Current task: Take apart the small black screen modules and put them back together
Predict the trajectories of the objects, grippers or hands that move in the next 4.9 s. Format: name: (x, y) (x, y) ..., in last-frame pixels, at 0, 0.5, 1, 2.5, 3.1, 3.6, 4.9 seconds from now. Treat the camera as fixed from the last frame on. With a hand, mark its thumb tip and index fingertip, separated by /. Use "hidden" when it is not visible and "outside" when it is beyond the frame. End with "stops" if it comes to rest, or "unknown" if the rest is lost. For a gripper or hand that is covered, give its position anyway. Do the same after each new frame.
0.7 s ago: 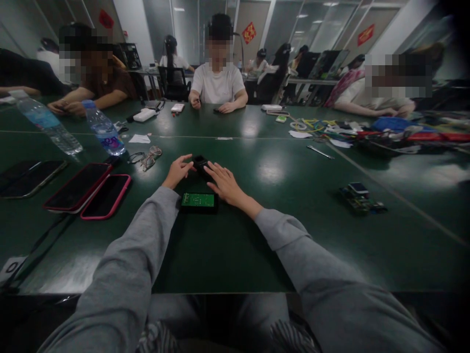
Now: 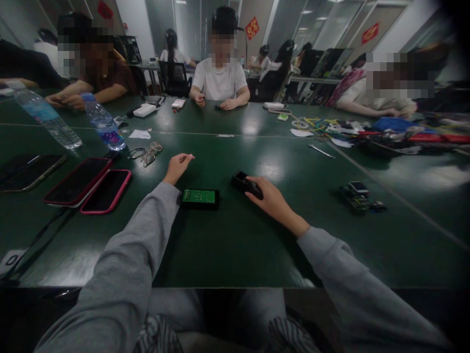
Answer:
circuit board with small screen: (356, 195) (356, 195) (351, 188) (252, 184) (352, 186) (348, 189) (348, 189)
black module casing: (247, 184) (255, 183) (256, 183) (256, 183) (256, 183) (256, 183) (388, 192)
right hand: (248, 193)/(245, 178) (263, 187)/(259, 172) (342, 197)/(354, 184) (252, 192)/(255, 177) (347, 190)/(356, 186) (330, 181)/(344, 166) (381, 198)/(397, 187)

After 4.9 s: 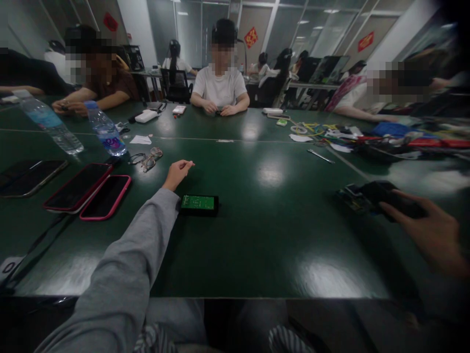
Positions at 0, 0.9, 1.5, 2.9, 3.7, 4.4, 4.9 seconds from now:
black module casing: (389, 199) (356, 201) (229, 176) (201, 174) (199, 173) (203, 166) (202, 166)
left hand: (193, 162)/(194, 166) (193, 162)/(194, 166) (194, 162)/(195, 166) (195, 163)/(195, 166) (194, 162)/(192, 158) (203, 169)/(196, 159) (198, 165)/(194, 158)
right hand: (383, 205)/(399, 194) (351, 204)/(361, 191) (232, 188)/(232, 168) (215, 193)/(208, 177) (203, 170)/(206, 163) (209, 166)/(212, 161) (205, 168)/(209, 163)

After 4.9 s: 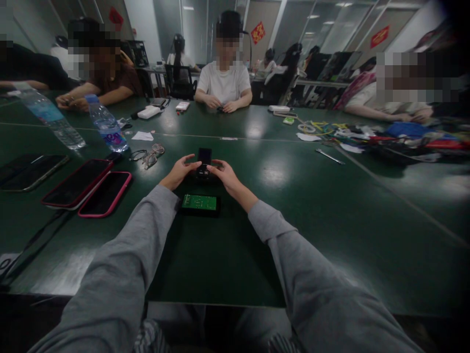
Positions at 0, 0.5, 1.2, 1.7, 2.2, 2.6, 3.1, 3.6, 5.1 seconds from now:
black module casing: (201, 211) (201, 211) (199, 209) (203, 205) (220, 193) (235, 177) (239, 168) (241, 168) (235, 169)
circuit board with small screen: (200, 202) (200, 202) (197, 201) (202, 199) (218, 187) (236, 171) (240, 162) (242, 164) hidden
right hand: (207, 166)/(211, 160) (209, 165)/(213, 160) (201, 217)/(194, 198) (209, 215)/(201, 196) (223, 202)/(219, 185) (239, 184)/(239, 169) (240, 176)/(243, 161) (240, 175)/(248, 161) (239, 179)/(239, 162)

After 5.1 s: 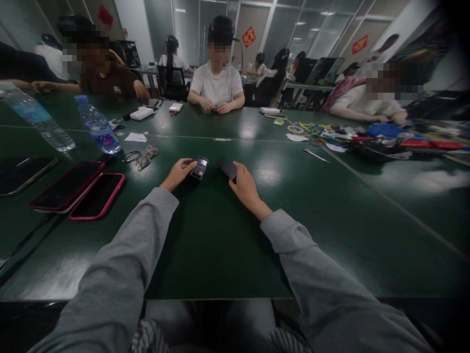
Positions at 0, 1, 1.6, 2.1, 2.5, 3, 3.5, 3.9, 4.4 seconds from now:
black module casing: (199, 169) (199, 169) (202, 169) (202, 167) (202, 157) (182, 162) (183, 156) (183, 156) hidden
black module casing: (228, 169) (222, 170) (223, 169) (235, 165) (237, 164) (237, 164) (240, 160) (225, 161) (220, 166)
left hand: (196, 162)/(193, 160) (196, 162)/(193, 160) (198, 162)/(194, 162) (216, 177)/(207, 158) (209, 167)/(205, 147) (189, 169)/(184, 155) (207, 177)/(207, 166) (208, 177)/(208, 168) (193, 161)/(195, 156)
right hand: (232, 178)/(232, 162) (222, 182)/(221, 166) (224, 181)/(222, 165) (234, 175)/(234, 161) (235, 175)/(236, 161) (234, 175)/(237, 161) (239, 171)/(241, 156) (226, 172)/(227, 158) (225, 169)/(223, 160)

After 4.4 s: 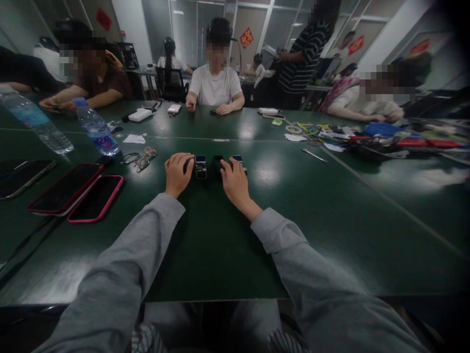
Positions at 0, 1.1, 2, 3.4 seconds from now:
circuit board with small screen: (238, 162) (237, 163) (237, 164) (382, 200)
left hand: (192, 162)/(194, 157) (182, 165)/(180, 153) (186, 164)/(183, 156) (177, 159)/(181, 156)
right hand: (224, 170)/(222, 160) (242, 167)/(239, 158) (237, 171)/(240, 160) (362, 191)/(390, 170)

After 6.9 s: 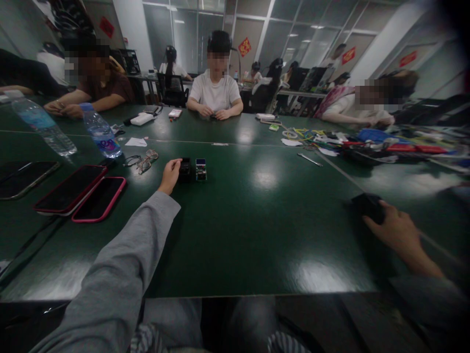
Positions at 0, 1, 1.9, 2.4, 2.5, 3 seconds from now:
circuit board with small screen: (201, 170) (201, 168) (211, 175) stops
black module casing: (186, 170) (190, 172) (193, 176) (197, 177) stops
black module casing: (369, 208) (189, 201) stops
left hand: (179, 162)/(182, 160) (187, 167)/(186, 160) (189, 167)/(189, 163) (193, 170)/(191, 165) stops
right hand: (359, 208)/(381, 202) (210, 186)/(203, 173) (213, 186)/(212, 172) stops

